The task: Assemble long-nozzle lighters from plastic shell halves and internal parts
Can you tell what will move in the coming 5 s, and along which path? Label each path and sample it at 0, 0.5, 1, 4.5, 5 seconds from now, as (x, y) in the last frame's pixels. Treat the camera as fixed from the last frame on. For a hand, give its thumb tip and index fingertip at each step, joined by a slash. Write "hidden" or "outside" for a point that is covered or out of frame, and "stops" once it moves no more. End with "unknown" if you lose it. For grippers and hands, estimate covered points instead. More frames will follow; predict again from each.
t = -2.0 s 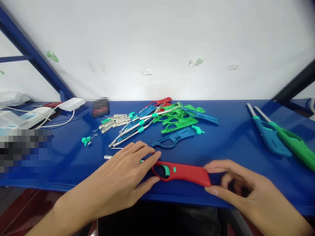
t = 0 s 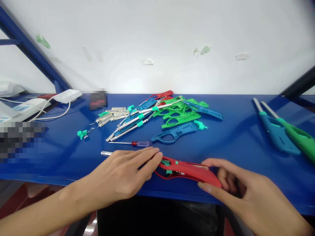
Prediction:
red lighter shell half: (183, 167) (173, 133) (158, 138) (151, 138) (153, 140)
left hand: (149, 164)/(161, 158) (141, 139)/(149, 134) (129, 138)/(134, 132) (133, 147)/(139, 132) (133, 148)/(139, 132)

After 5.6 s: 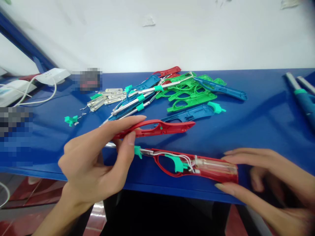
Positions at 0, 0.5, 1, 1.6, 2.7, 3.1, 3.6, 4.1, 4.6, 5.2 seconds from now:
red lighter shell half: (158, 128) (159, 129) (173, 133) (176, 138) stops
left hand: (132, 136)/(142, 119) (134, 134)/(145, 120) (145, 142)/(157, 133) (146, 142)/(159, 135) (185, 170)/(194, 171) (181, 168)/(194, 171) (177, 172)/(194, 171) (180, 174)/(197, 170) (179, 172)/(196, 171) (184, 169)/(194, 172)
right hand: (222, 178)/(226, 162) (224, 182)/(232, 167) (224, 181)/(230, 165) (224, 180)/(229, 165) (226, 176)/(226, 161) (223, 178)/(224, 160) (224, 179)/(224, 160) (214, 185)/(218, 160) (217, 194)/(218, 164) (226, 179)/(226, 161)

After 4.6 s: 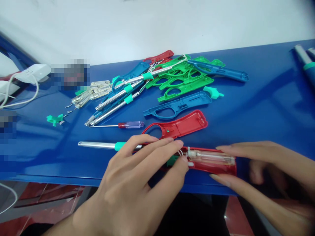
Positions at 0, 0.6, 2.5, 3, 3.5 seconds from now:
left hand: (169, 167)/(188, 165) (174, 165)/(187, 166) (168, 161)/(182, 168) (167, 163)/(181, 173) (171, 165)/(185, 170)
right hand: (212, 188)/(214, 156) (223, 171)/(223, 151) unknown

